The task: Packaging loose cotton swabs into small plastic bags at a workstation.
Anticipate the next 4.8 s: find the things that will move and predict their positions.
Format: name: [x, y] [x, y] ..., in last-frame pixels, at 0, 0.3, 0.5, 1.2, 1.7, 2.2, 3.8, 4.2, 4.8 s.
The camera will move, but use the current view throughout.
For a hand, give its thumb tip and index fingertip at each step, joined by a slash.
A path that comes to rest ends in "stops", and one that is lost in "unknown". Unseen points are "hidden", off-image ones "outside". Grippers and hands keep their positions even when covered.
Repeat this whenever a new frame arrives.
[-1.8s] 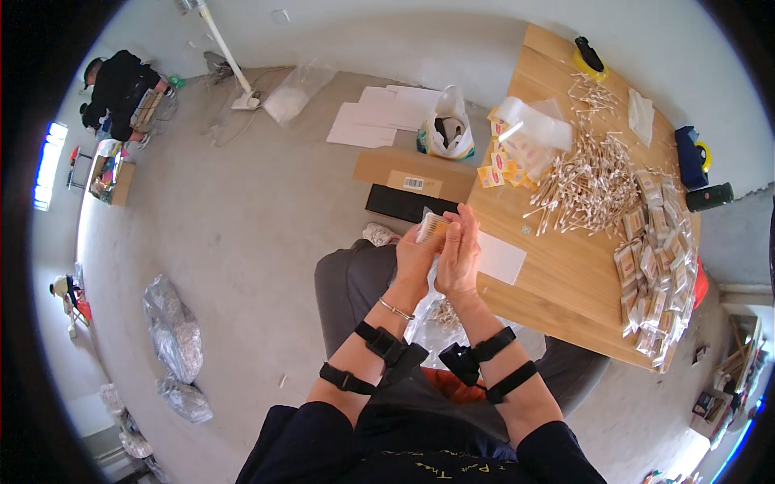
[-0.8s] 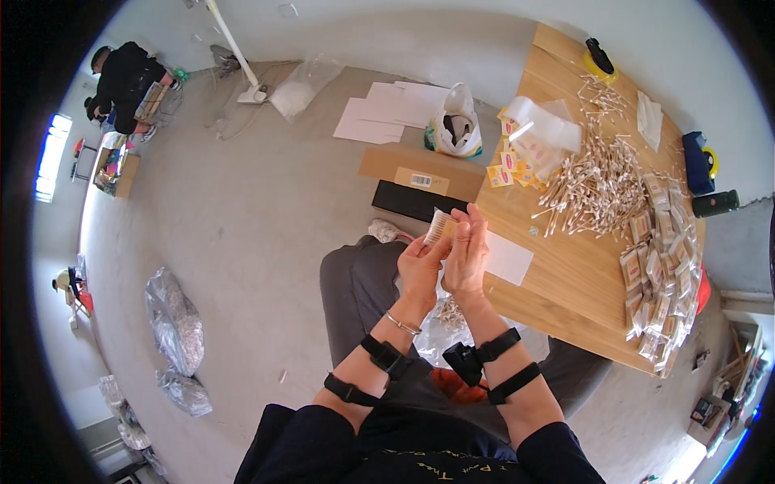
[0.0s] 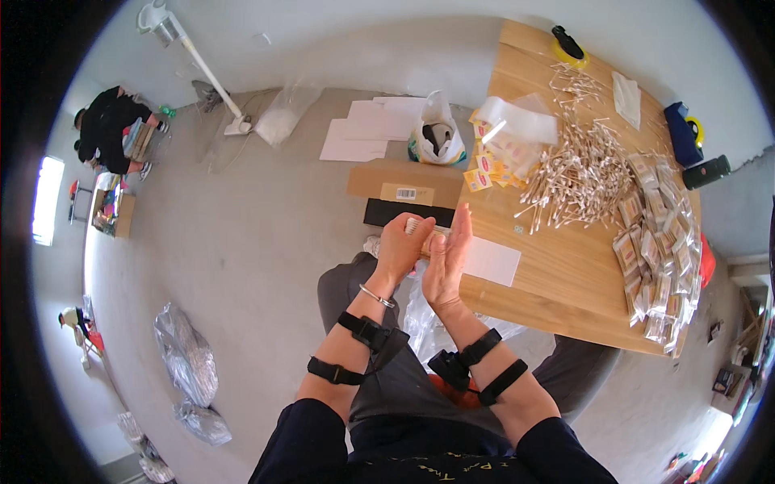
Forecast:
small clear bag of cotton swabs: [423, 235] [429, 240] [428, 239] [381, 235] [434, 289] [498, 326] [504, 360] [506, 365] [515, 373]
left hand: [432, 223]/[427, 228] [429, 222]/[424, 227] [429, 223]/[422, 227] [379, 216]/[374, 220] [439, 267]/[434, 267] [486, 304]/[480, 298] [520, 376]/[540, 349] [521, 384]/[542, 358] [528, 388]/[542, 368]
right hand: [440, 234]/[466, 207] [450, 251]/[474, 228] [441, 242]/[468, 221] [408, 239]/[443, 203] [503, 272]/[443, 238] [536, 301]/[520, 304] [549, 365]/[549, 346] [546, 367]/[543, 359] [562, 374]/[563, 371]

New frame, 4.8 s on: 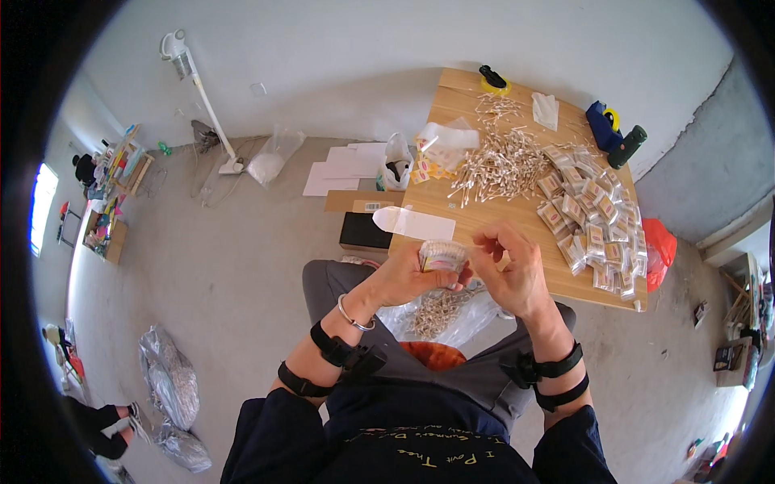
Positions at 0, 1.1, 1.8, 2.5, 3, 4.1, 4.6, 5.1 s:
small clear bag of cotton swabs: [442, 258] [449, 256] [467, 252] [461, 255] [463, 255] [462, 256] [473, 252] [471, 251]
left hand: [459, 277]/[468, 264] [462, 276]/[466, 262] [469, 261]/[471, 237] [459, 257]/[462, 247] [461, 250]/[459, 252] [459, 256]/[462, 243] stops
right hand: [478, 251]/[476, 245] [468, 262]/[476, 254] [465, 265]/[468, 242] [465, 256]/[465, 248] [468, 253]/[469, 254] [469, 251]/[470, 250] [481, 255]/[482, 248] [481, 254]/[480, 248]

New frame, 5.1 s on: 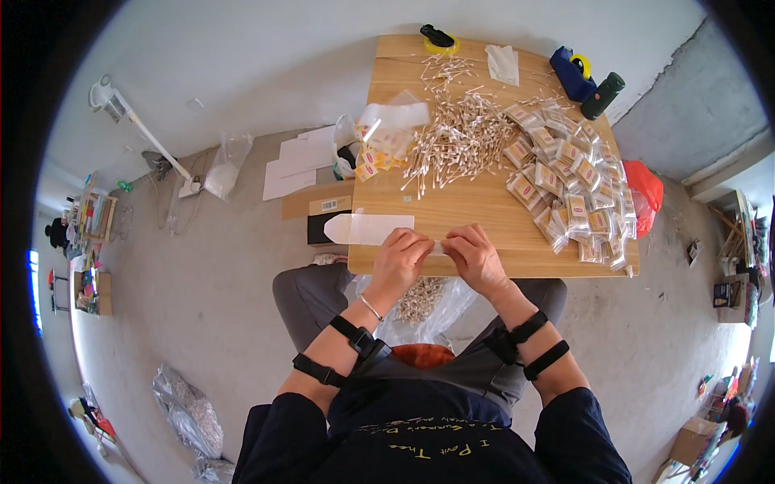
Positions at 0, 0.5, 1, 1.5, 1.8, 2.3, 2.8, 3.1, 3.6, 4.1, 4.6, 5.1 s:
left hand: [426, 253]/[430, 246] [427, 253]/[433, 244] [431, 251]/[434, 243] [429, 249]/[433, 239] [435, 247]/[431, 241] [430, 242]/[429, 243] [433, 240]/[435, 239] [435, 239]/[434, 237] [433, 245]/[433, 246] [432, 247]/[434, 243] [431, 252]/[438, 241] [432, 254]/[440, 242]

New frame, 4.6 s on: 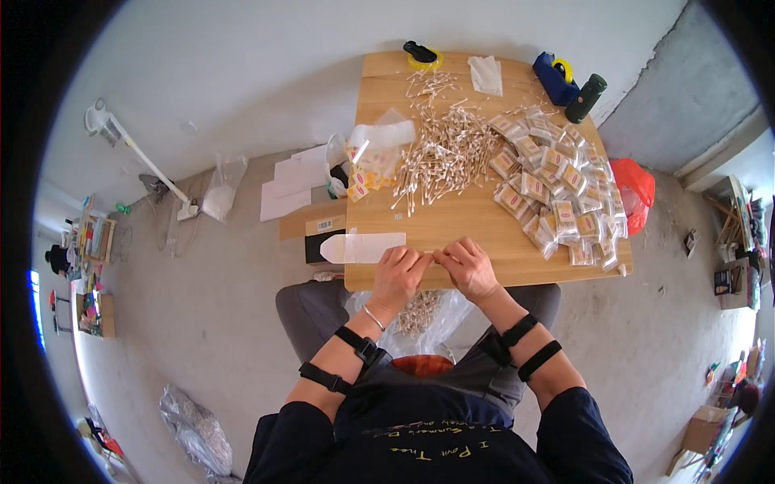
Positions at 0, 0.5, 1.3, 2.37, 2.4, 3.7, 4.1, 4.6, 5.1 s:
small clear bag of cotton swabs: [432, 259] [433, 259] [432, 255] [429, 253] [428, 254] [414, 296] [420, 304] [422, 303] [432, 294]
left hand: [423, 266]/[429, 255] [424, 268]/[431, 256] [423, 263]/[427, 252] [423, 254]/[420, 250] [424, 254]/[421, 250] [405, 298]/[404, 291] [413, 301]/[410, 297] [416, 296]/[414, 291] [419, 282]/[413, 280]
right hand: [445, 267]/[438, 253] [443, 270]/[438, 256] [442, 265]/[434, 251] [433, 254]/[433, 250] [432, 254]/[433, 249] [429, 299]/[431, 293] [429, 304]/[430, 297] [434, 298]/[436, 291] [449, 284]/[450, 281]

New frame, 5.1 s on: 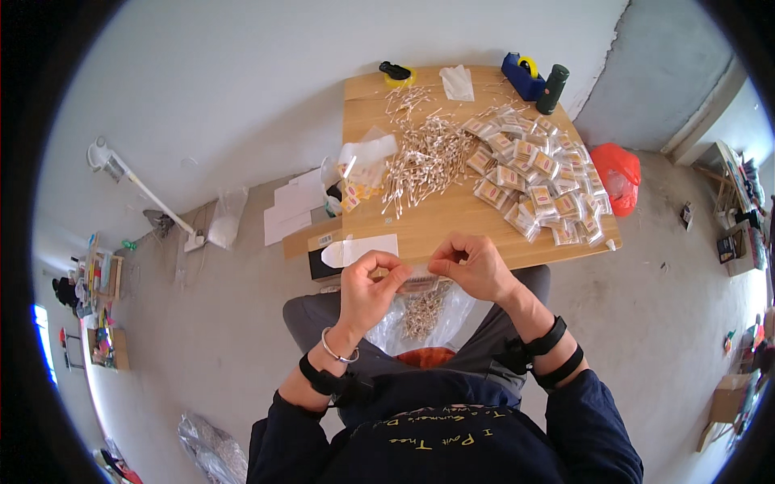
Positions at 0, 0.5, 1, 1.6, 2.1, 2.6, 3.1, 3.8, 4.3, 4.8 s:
small clear bag of cotton swabs: [419, 278] [421, 277] [421, 275] [415, 271] [414, 267] [422, 277] [433, 289] [432, 301] [497, 215] [490, 194]
left hand: [407, 269]/[401, 269] [402, 256]/[407, 258] [412, 259]/[410, 257] [404, 255]/[403, 252] [403, 259]/[402, 251] [404, 253]/[411, 249] [433, 296]/[439, 276] [445, 319]/[451, 300] [410, 280]/[408, 258] [375, 263]/[371, 254]
right hand: [433, 268]/[434, 265] [429, 260]/[432, 258] [424, 259]/[424, 255] [423, 259]/[425, 249] [426, 257]/[428, 251] [423, 257]/[425, 252] [423, 248]/[410, 258] [430, 261]/[425, 268] [517, 207]/[514, 217] [436, 189]/[436, 187]

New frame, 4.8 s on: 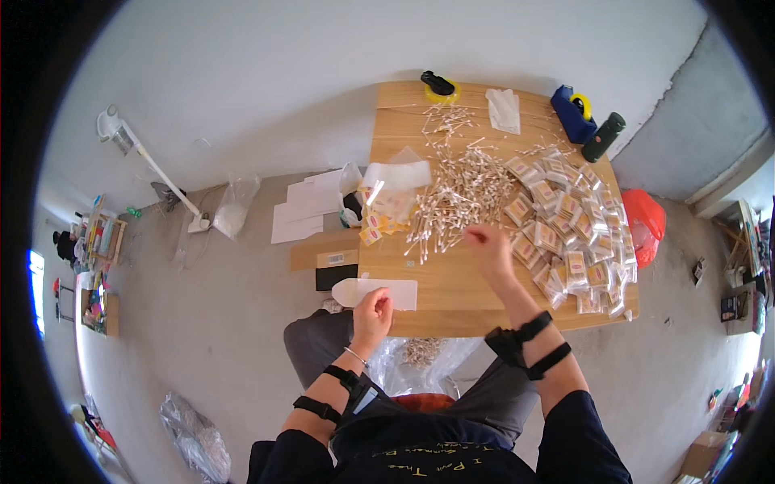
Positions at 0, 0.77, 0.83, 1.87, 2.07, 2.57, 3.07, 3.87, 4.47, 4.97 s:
empty small clear plastic bag: hidden [414, 199] [417, 198] [369, 280] [365, 293] [339, 283] [351, 290] [323, 277] [341, 285] [345, 290]
left hand: [393, 299]/[391, 290] [400, 305]/[398, 297] [400, 303]/[398, 296] [357, 294]/[358, 287] [367, 307]/[363, 298] [342, 300]/[336, 295] [350, 299]/[339, 297] [329, 287]/[331, 287] [351, 293]/[357, 294] [361, 295]/[369, 302]
right hand: [472, 234]/[472, 231] [424, 201]/[430, 200] [430, 195]/[435, 195] [378, 288]/[383, 297] [370, 292]/[376, 300] [358, 306]/[367, 307] [357, 303]/[367, 305] [345, 273]/[345, 272] [364, 275]/[362, 273] [363, 275]/[365, 271]

